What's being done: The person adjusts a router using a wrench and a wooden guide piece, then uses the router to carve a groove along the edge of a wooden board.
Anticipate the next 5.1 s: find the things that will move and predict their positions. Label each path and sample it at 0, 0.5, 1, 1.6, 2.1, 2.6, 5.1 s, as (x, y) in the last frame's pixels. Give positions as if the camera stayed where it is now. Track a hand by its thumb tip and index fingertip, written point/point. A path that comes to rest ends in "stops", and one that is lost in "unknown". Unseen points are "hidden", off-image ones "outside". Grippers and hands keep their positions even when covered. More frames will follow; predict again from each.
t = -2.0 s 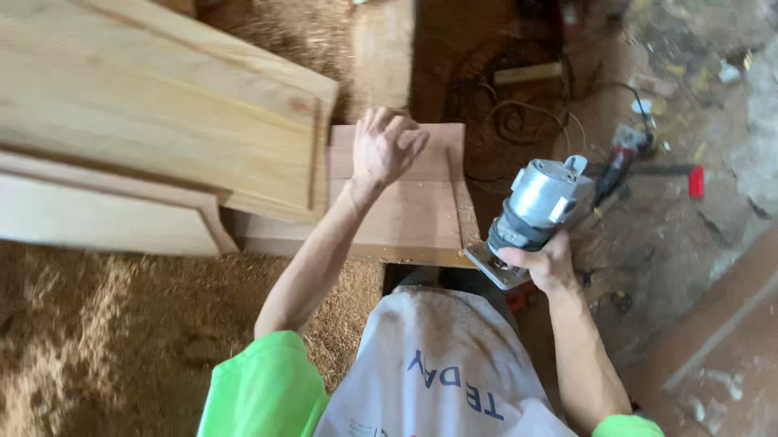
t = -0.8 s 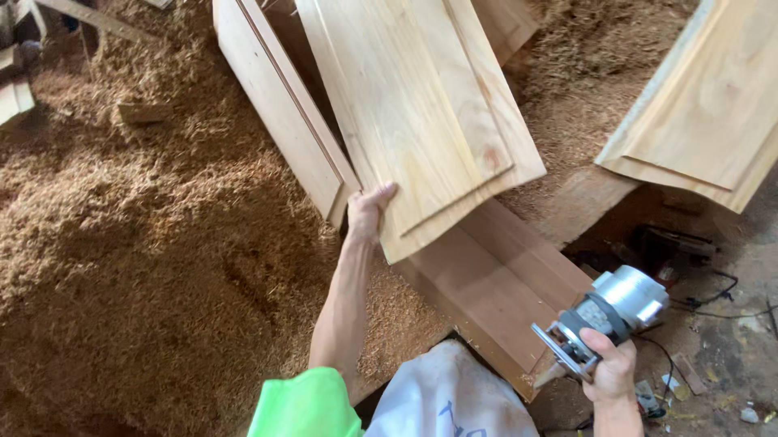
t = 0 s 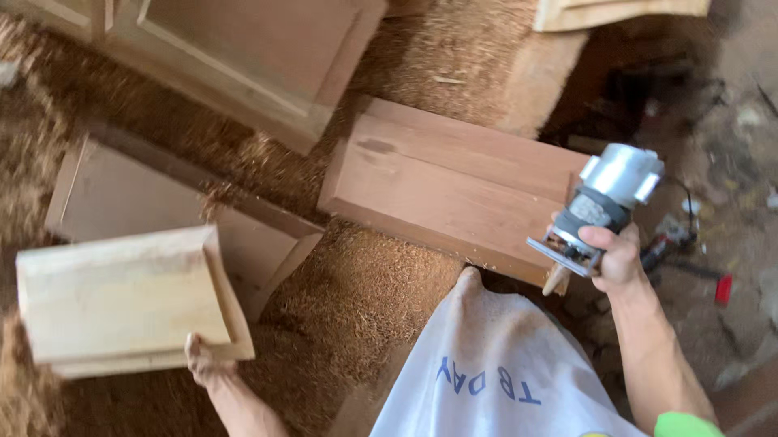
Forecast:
grey trim router with wooden guide: (602, 204) (627, 257) (677, 302) (636, 271) (557, 320) (536, 327) (536, 322)
pale yellow wooden panel: (131, 301) (170, 289) stops
left hand: (219, 339)/(208, 329) (535, 236)/(528, 202) (770, 285)/(731, 258) (571, 153)/(561, 131) (531, 186)/(519, 179) (531, 188)/(519, 183) unknown
right hand: (585, 233)/(573, 206) (587, 295)/(603, 251) (622, 310)/(644, 282) (590, 282)/(625, 256) (525, 314)/(545, 293) (498, 310)/(552, 307) (498, 300)/(551, 291)

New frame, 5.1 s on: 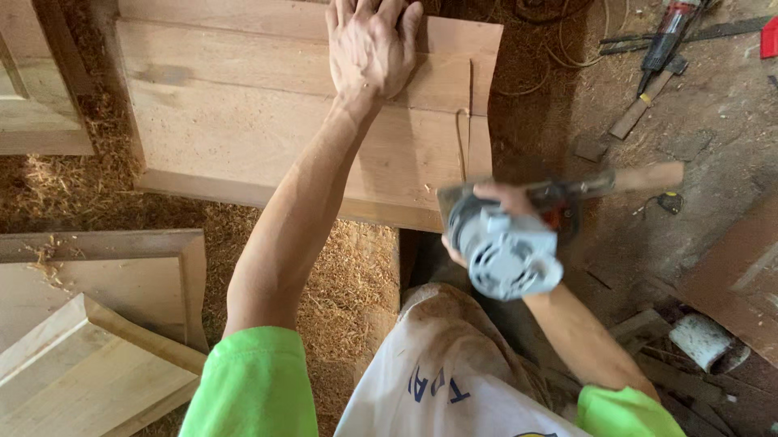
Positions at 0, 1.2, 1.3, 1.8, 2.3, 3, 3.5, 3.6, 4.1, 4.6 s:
grey trim router with wooden guide: (501, 245) (485, 140) (490, 129) (511, 97) (777, 114) outside (747, 167) (747, 173) (756, 168) (774, 178)
right hand: (441, 231)/(504, 193) (425, 130)/(471, 67) (422, 124)/(470, 59) (430, 100)/(485, 31) (717, 113)/(704, 84) (773, 139)/(734, 118) (761, 145)/(720, 120) (766, 156)/(721, 124) outside/(767, 119) outside/(757, 134)

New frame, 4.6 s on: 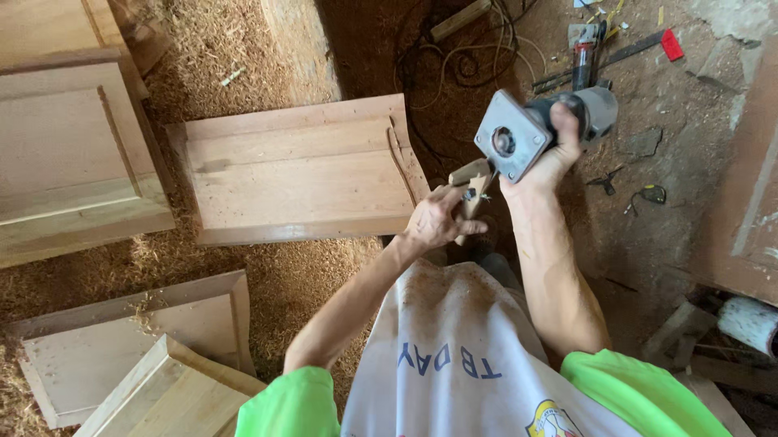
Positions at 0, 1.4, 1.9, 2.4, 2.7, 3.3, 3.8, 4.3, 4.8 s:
grey trim router with wooden guide: (550, 125) (420, 207) (409, 160) (413, 190) (410, 146) (418, 131) (411, 114) (406, 164) (414, 121)
right hand: (559, 112)/(535, 106) (391, 224)/(409, 187) (384, 217)/(402, 184) (380, 197)/(392, 168) (375, 150)/(388, 125) (375, 138)/(383, 120) (370, 125)/(377, 119) (378, 164)/(384, 152) (372, 128)/(377, 116)

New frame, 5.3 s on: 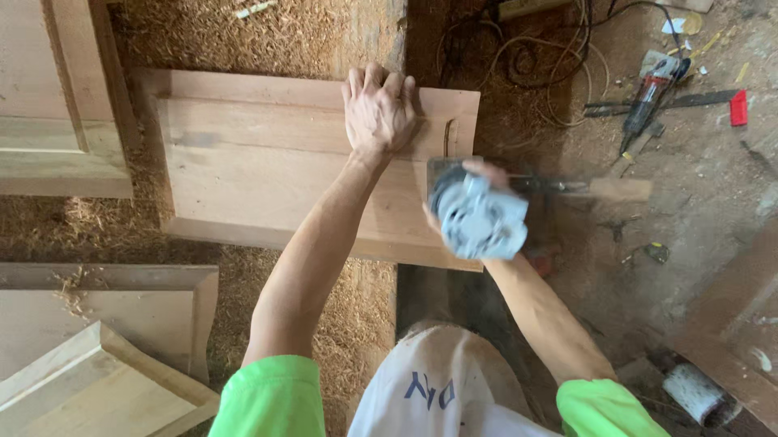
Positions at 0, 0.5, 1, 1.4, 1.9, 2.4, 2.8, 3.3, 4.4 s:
grey trim router with wooden guide: (477, 212) (472, 159) (566, 163) (641, 259) (654, 302) (644, 307) (640, 266) (450, 289) (470, 215)
reddish wooden panel: (312, 168) (312, 168) (312, 168) (315, 164) (370, 197) (386, 76) (330, 190) (320, 186) (322, 195)
left hand: (410, 78)/(400, 87) (413, 86)/(403, 93) (429, 154)/(423, 119) (434, 253)/(458, 224) (548, 262)/(514, 237) (606, 68)/(541, 56) (426, 112)/(408, 101) (394, 132)/(371, 100) (392, 134)/(367, 101)
right hand: (433, 200)/(447, 182) (423, 151)/(439, 130) (493, 163)/(571, 133) (576, 254)/(622, 239) (596, 296)/(649, 281) (583, 298)/(632, 283) (572, 270)/(639, 237) (421, 280)/(459, 257) (422, 204)/(462, 172)

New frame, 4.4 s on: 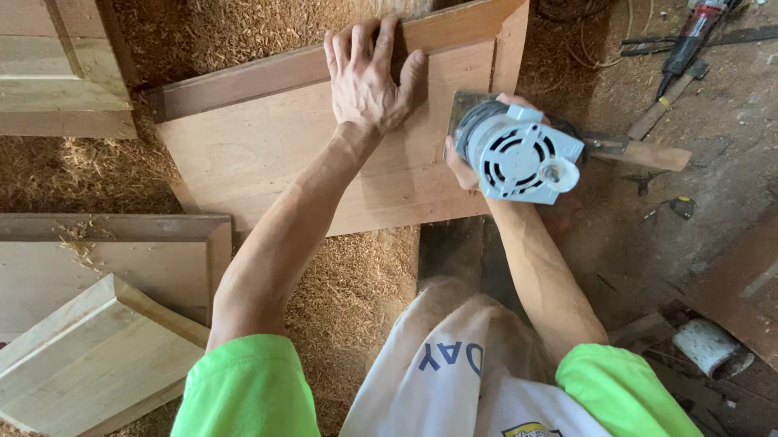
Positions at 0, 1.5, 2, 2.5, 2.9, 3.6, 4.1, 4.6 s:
grey trim router with wooden guide: (511, 151) (497, 211) (524, 126) (504, 180) (509, 162) (534, 56) (520, 127) (533, 21)
right hand: (453, 140)/(505, 98) (441, 203)/(477, 160) (454, 116)/(474, 91) (453, 157)/(465, 138) (461, 144)/(474, 120) (461, 47)/(476, 14) (462, 57)/(479, 20) (462, 39)/outside

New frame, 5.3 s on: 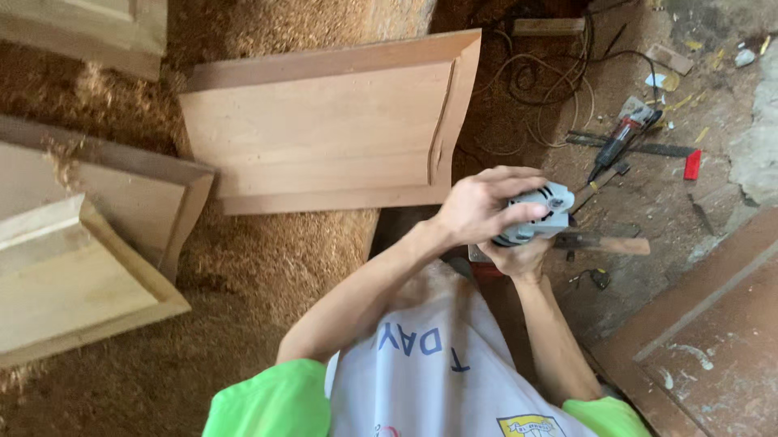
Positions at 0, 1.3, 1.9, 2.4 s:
grey trim router with wooden guide: (531, 214) (472, 208) (448, 153) (499, 102)
left hand: (535, 209)/(535, 178) (375, 126)/(345, 100) (372, 131)/(340, 100) (380, 115)/(354, 92)
right hand: (481, 237)/(518, 196) (431, 217)/(462, 181) (410, 145)/(447, 114) (445, 137)/(475, 100)

